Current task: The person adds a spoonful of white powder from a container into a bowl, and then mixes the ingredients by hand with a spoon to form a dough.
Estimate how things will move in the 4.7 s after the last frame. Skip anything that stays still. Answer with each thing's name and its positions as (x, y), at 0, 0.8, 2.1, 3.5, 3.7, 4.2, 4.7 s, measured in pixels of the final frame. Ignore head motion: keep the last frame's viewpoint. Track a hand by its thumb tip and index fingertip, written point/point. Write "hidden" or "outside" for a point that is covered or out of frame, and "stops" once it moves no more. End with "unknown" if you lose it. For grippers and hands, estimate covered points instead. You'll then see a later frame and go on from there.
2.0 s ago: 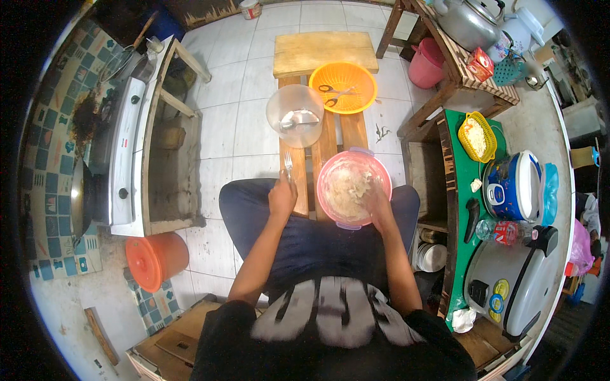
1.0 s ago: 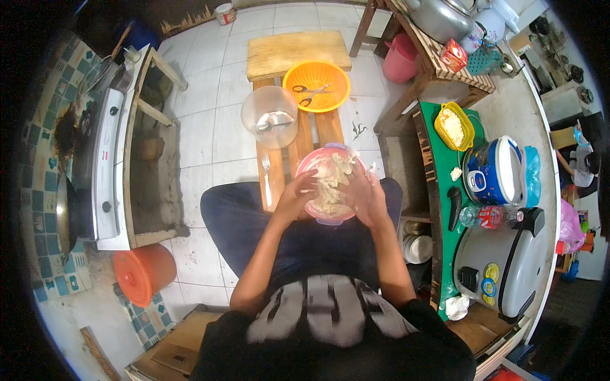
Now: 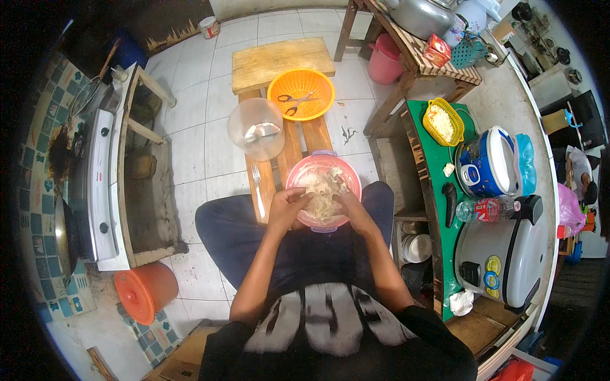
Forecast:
left hand: (305, 194)/(308, 193) (330, 205)/(325, 194) (321, 199)/(320, 191) (312, 190)/(309, 181) (315, 192)/(315, 178) (321, 196)/(319, 179) (314, 187)/(312, 174)
right hand: (337, 194)/(336, 179) (348, 186)/(338, 175) (340, 184)/(324, 178) (345, 183)/(335, 176) (351, 179)/(338, 172) (365, 172)/(333, 172) (349, 184)/(336, 181)

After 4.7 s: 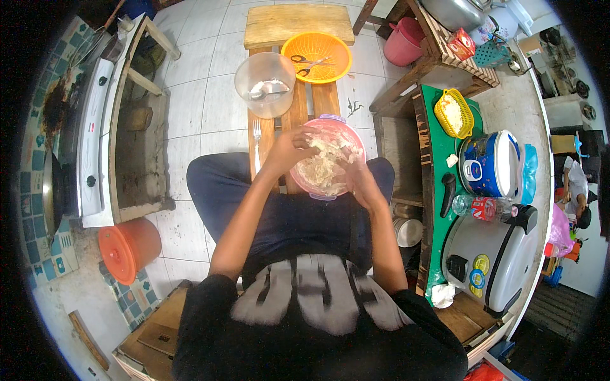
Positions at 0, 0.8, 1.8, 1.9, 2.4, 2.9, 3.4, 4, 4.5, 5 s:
left hand: (317, 152)/(316, 138) (310, 169)/(316, 159) (321, 169)/(324, 157) (320, 170)/(321, 159) (319, 169)/(316, 156) (326, 160)/(321, 157) (326, 160)/(323, 148) (311, 163)/(311, 148) (310, 174)/(314, 149) (318, 164)/(320, 150)
right hand: (355, 154)/(340, 150) (324, 174)/(334, 145) (332, 182)/(322, 160) (333, 184)/(323, 162) (334, 166)/(334, 152) (343, 152)/(326, 154) (354, 155)/(329, 157) (338, 169)/(337, 158) (320, 181)/(313, 152) (336, 163)/(330, 149)

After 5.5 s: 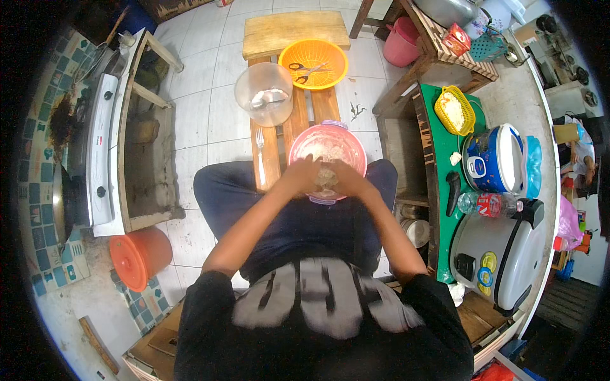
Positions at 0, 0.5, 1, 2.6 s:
lump of pale dough: (325, 176) (322, 179) (322, 159) (318, 177)
left hand: (314, 186)/(317, 166) (311, 187)/(312, 177) (315, 169)/(314, 145) (294, 155)/(293, 145)

